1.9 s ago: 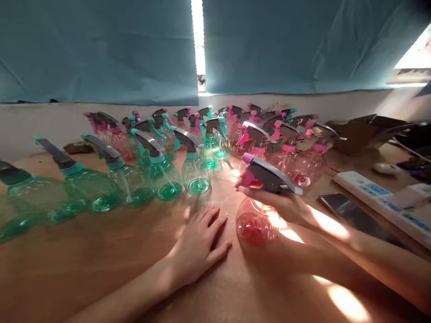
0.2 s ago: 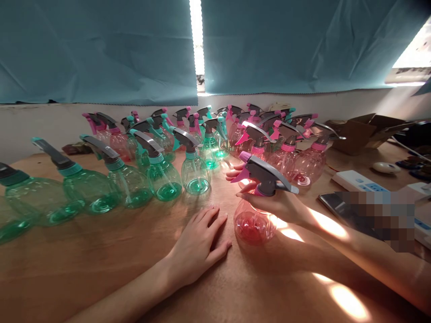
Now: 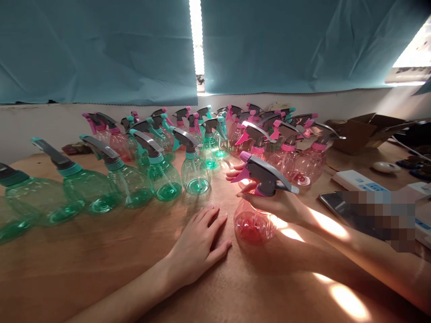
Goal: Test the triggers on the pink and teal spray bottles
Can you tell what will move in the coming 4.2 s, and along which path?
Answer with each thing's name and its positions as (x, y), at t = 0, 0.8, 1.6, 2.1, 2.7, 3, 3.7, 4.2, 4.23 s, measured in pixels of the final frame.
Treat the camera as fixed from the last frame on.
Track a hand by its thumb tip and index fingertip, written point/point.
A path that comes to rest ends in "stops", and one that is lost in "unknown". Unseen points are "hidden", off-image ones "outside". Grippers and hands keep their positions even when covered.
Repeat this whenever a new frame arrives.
right hand: (243, 195)/(231, 176) (244, 194)/(231, 171) (247, 199)/(235, 181) (241, 191)/(230, 169) (241, 191)/(231, 168) (246, 191)/(233, 164) (246, 195)/(231, 174) (248, 198)/(237, 182) (248, 198)/(237, 182)

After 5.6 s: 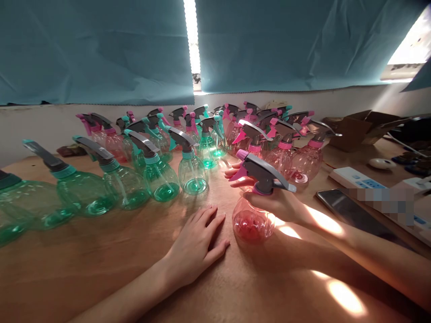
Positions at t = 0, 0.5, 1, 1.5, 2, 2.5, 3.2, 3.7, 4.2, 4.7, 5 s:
pink spray bottle: (257, 202) (256, 202) (257, 202) (257, 203) (256, 203) (258, 203) (256, 203) (258, 204) (256, 206) (230, 178) (224, 169)
right hand: (241, 191)/(229, 168) (241, 193)/(229, 176) (237, 193)/(226, 165) (237, 190)/(228, 174) (240, 190)/(230, 165) (247, 195)/(244, 190) (241, 193)/(225, 169) (236, 201)/(235, 190) (250, 231)/(258, 191) (224, 190)/(234, 162) (218, 180)/(228, 156)

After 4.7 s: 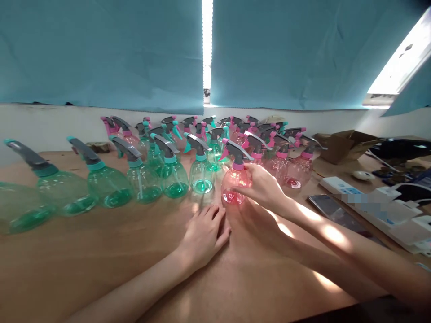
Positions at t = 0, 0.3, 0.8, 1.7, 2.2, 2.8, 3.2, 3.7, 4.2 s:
pink spray bottle: (236, 178) (231, 171) (228, 166) stops
pink spray bottle: (255, 157) (255, 157) (255, 157) (258, 164) (263, 201) (255, 205) (253, 203) (250, 198) (247, 195)
left hand: (228, 227)/(227, 213) (228, 228)/(226, 212) (228, 228)/(227, 213) (238, 216)/(241, 207) (266, 228)/(248, 191) (249, 238)/(240, 203) (225, 229)/(221, 209) (224, 226)/(221, 208) (223, 225)/(221, 208)
right hand: (231, 188)/(239, 166) (226, 180)/(234, 160) (224, 176)/(233, 156) (249, 168)/(255, 162) (255, 217)/(247, 182) (245, 194)/(231, 175) (247, 198)/(226, 175) (245, 191)/(231, 181) (241, 192)/(223, 175)

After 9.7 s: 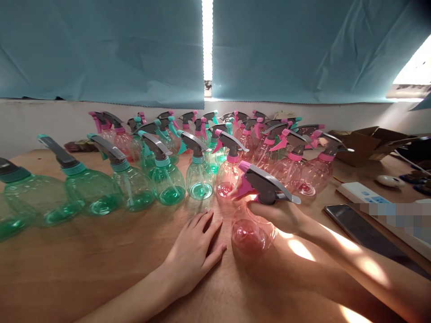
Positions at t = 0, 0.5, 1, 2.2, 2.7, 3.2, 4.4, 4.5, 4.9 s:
right hand: (247, 204)/(228, 183) (245, 205)/(226, 177) (245, 207)/(226, 172) (237, 200)/(226, 184) (248, 205)/(225, 178) (253, 203)/(241, 197) (248, 204)/(226, 176) (248, 203)/(226, 177) (248, 205)/(227, 184)

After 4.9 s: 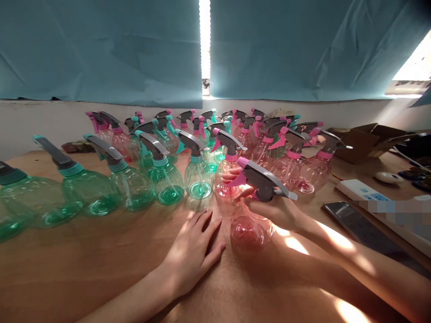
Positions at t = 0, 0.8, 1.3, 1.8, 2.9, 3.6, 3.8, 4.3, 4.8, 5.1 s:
pink spray bottle: (255, 212) (258, 212) (257, 211) (256, 207) (270, 181) (260, 167) (257, 163) stops
pink spray bottle: (290, 163) (290, 163) (290, 163) (290, 163) (290, 163) (290, 163) (290, 163) (290, 163) (291, 161) (304, 179)
left hand: (222, 242)/(223, 220) (223, 243)/(222, 221) (222, 242)/(221, 220) (223, 241)/(222, 220) (233, 243)/(234, 226) (246, 231)/(246, 215) (249, 229)/(248, 213) (259, 225)/(257, 210) (263, 224)/(261, 210) (266, 225)/(266, 211)
right hand: (247, 203)/(226, 183) (251, 202)/(243, 194) (248, 200)/(229, 175) (240, 196)/(235, 170) (262, 175)/(272, 178) unknown

